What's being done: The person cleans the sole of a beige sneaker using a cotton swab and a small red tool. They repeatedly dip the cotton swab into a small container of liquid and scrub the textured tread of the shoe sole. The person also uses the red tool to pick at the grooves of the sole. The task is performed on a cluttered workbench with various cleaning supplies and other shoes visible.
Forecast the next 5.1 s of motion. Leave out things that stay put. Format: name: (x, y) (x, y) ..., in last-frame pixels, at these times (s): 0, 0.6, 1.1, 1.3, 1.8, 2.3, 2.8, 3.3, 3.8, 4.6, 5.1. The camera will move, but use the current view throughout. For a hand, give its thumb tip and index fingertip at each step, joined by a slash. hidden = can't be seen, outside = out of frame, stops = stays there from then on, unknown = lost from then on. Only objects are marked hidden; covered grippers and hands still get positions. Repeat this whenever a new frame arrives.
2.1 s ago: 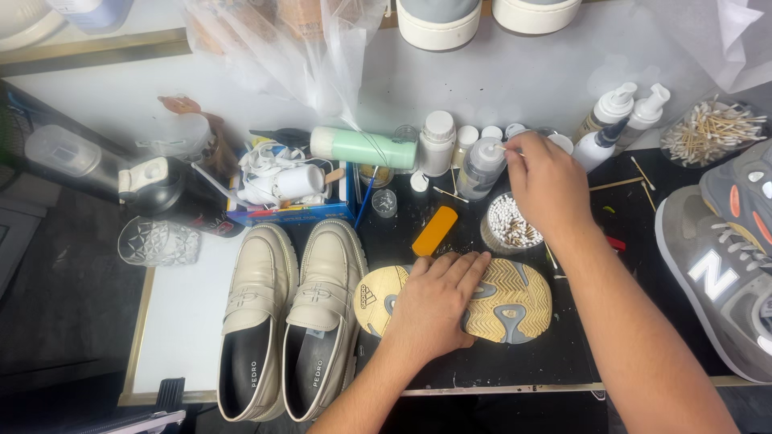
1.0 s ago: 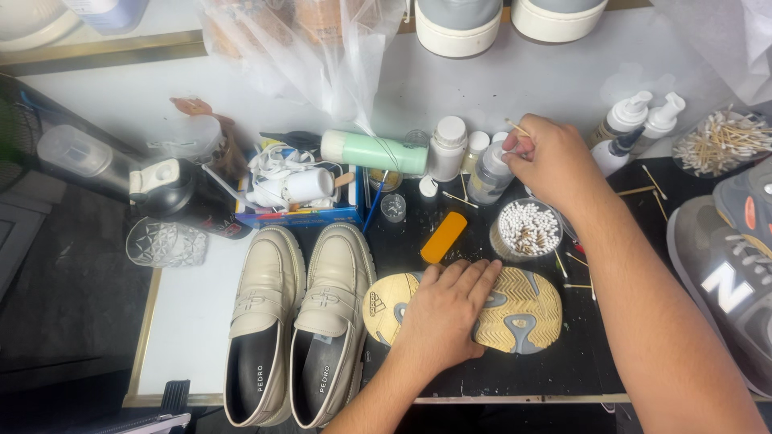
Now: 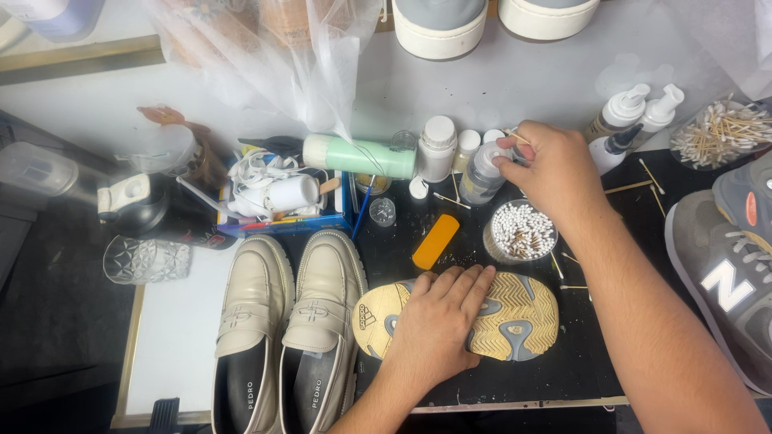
wooden cotton swab: (517, 136) (520, 140) (521, 136) (521, 138) (611, 202) (601, 226) (592, 249) (583, 270) stops
wooden cotton swab: hidden hidden hidden hidden hidden hidden hidden (587, 196) (524, 163) (545, 311) (550, 311)
right hand: (496, 159)/(521, 157) (497, 163)/(509, 151) (500, 164)/(523, 160) (500, 165)/(513, 153) (576, 204)/(605, 219) (584, 247)/(589, 238) (542, 244)/(551, 236) (584, 190)/(588, 185) (532, 177)/(532, 162) (557, 325)/(551, 315) (549, 316)/(548, 310)

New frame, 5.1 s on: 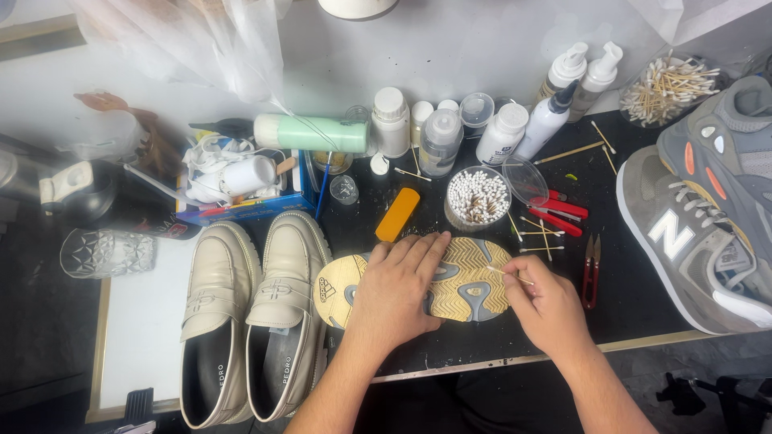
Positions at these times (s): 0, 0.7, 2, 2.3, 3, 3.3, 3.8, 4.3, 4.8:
wooden cotton swab: (509, 275) (501, 272) hidden hidden (504, 250) (507, 269) (494, 262) stops
left hand: (434, 322)/(444, 231) (433, 321)/(444, 230) (436, 320)/(445, 230) (432, 320)/(443, 231) (433, 319)/(440, 227) (440, 320)/(444, 226) (459, 326)/(441, 227) stops
right hand: (508, 279)/(508, 274) (496, 276)/(494, 269) (495, 209)/(496, 205) (462, 124)/(468, 122) (501, 252)/(500, 249) (500, 271)/(497, 264) (489, 268)/(491, 261) (489, 270)/(492, 267) (488, 272)/(492, 268)

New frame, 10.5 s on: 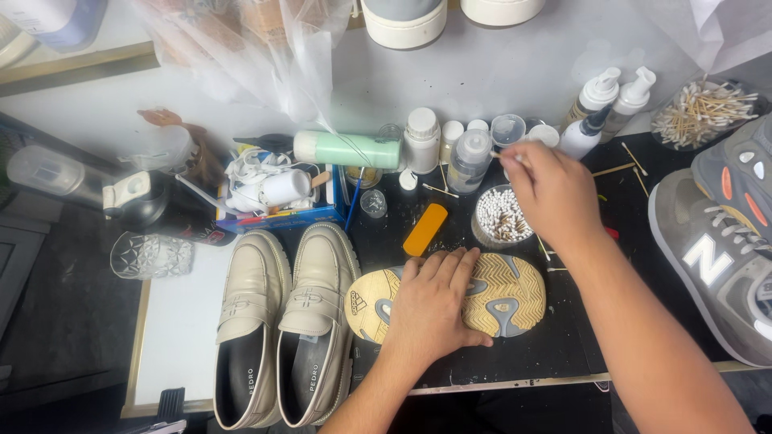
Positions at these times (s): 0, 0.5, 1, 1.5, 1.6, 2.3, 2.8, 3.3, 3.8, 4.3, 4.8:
wooden cotton swab: (507, 158) (502, 152) (531, 292) (526, 285) (530, 288) (527, 284) (530, 288) (521, 281) stops
right hand: (506, 162)/(512, 157) (494, 154)/(498, 149) (524, 291)/(522, 290) (518, 288)/(519, 285) (519, 290)/(521, 286) (515, 288)/(522, 288) (516, 287)/(519, 283) stops

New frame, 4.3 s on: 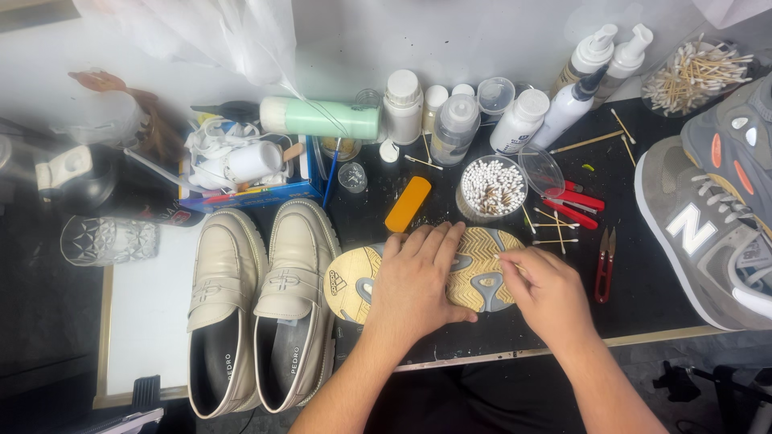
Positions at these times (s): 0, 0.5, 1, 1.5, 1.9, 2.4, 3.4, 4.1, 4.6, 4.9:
wooden cotton swab: (509, 259) (505, 256) (502, 253) (513, 255) (535, 260) (514, 270) (500, 122) (505, 183) (523, 277) (512, 268)
right hand: (502, 266)/(501, 252) (502, 263)/(506, 254) (501, 263)/(508, 260) (500, 259)/(498, 254) (528, 263)/(524, 254) (506, 275)/(507, 264) (489, 122)/(497, 121) (499, 188)/(500, 187) (511, 276)/(509, 273) (501, 269)/(504, 266)

